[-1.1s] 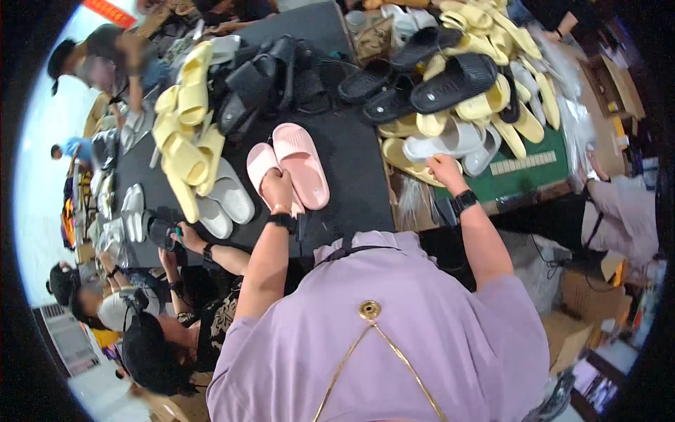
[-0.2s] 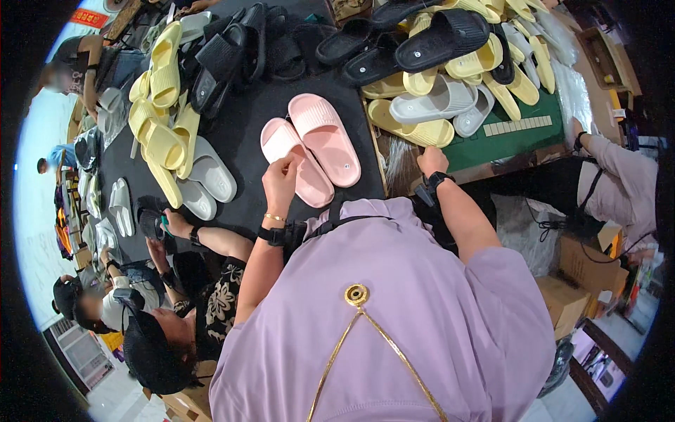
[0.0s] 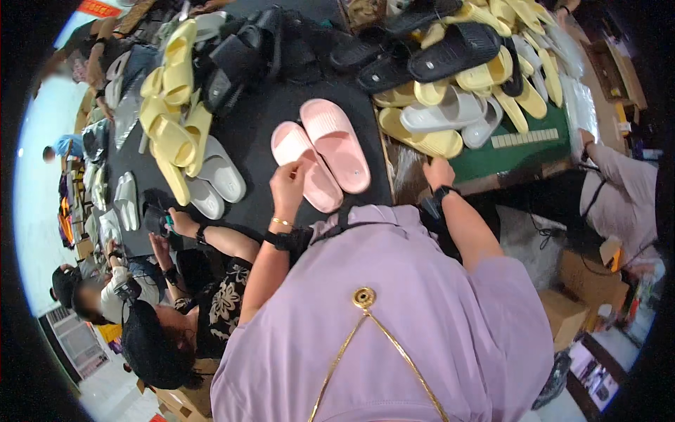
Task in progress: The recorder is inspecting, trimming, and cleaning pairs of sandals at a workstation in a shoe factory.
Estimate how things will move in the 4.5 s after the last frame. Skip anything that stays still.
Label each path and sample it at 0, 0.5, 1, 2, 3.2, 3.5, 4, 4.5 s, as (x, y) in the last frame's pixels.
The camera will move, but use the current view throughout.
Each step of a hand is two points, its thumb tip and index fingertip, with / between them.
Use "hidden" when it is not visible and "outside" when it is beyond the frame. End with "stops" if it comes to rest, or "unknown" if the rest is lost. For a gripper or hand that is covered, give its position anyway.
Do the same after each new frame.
pair of pink sandals: (322, 155) (322, 155) (322, 155) (322, 155) (322, 155) (323, 153) (323, 149) (454, 41)
yellow slide sandal: hidden hidden hidden hidden (210, 109) (210, 109) (220, 95) (225, 94)
yellow slide sandal: hidden hidden hidden hidden (246, 109) (246, 109) (263, 99) (267, 97)
thin plastic tie: hidden hidden hidden (360, 146) (320, 169) (330, 158) hidden hidden
left hand: (301, 168)/(299, 164) (308, 165)/(308, 161) (324, 160)/(324, 156) (340, 163)/(334, 155) (298, 169)/(313, 171) (275, 157)/(282, 152) (220, 107)/(215, 109) (225, 97)/(227, 97)
right hand: (428, 165)/(434, 165) (425, 163)/(431, 168) (432, 164)/(430, 163) (374, 155)/(369, 154) (340, 182)/(331, 167) (341, 160)/(342, 157) (318, 152)/(328, 149) (461, 39)/(471, 32)

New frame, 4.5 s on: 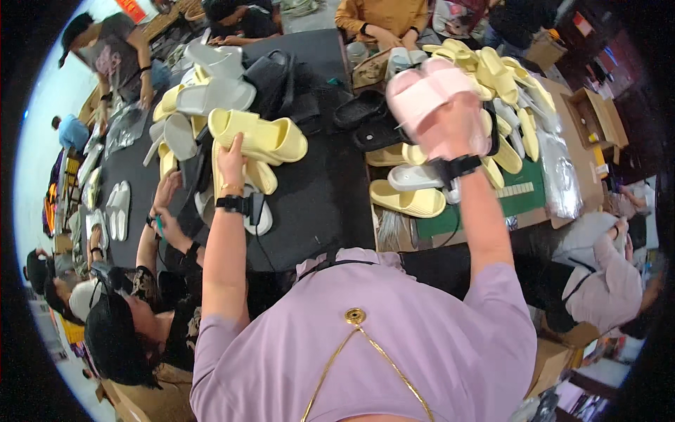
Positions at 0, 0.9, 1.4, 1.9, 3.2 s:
pair of pink sandals: (438, 105) (478, 159) stops
yellow slide sandal: (243, 131) (279, 202) (304, 193) (309, 195) (309, 201)
yellow slide sandal: (276, 141) (346, 194) (340, 193) (345, 188) (338, 192)
left hand: (240, 134)/(240, 135) (252, 205)/(261, 202) (291, 174)/(279, 168) (301, 209)/(291, 191) (322, 233)/(318, 237)
right hand: (443, 104)/(452, 98) (375, 185)/(375, 187) (354, 157)/(361, 143) (357, 183)/(363, 163) (353, 232)/(354, 231)

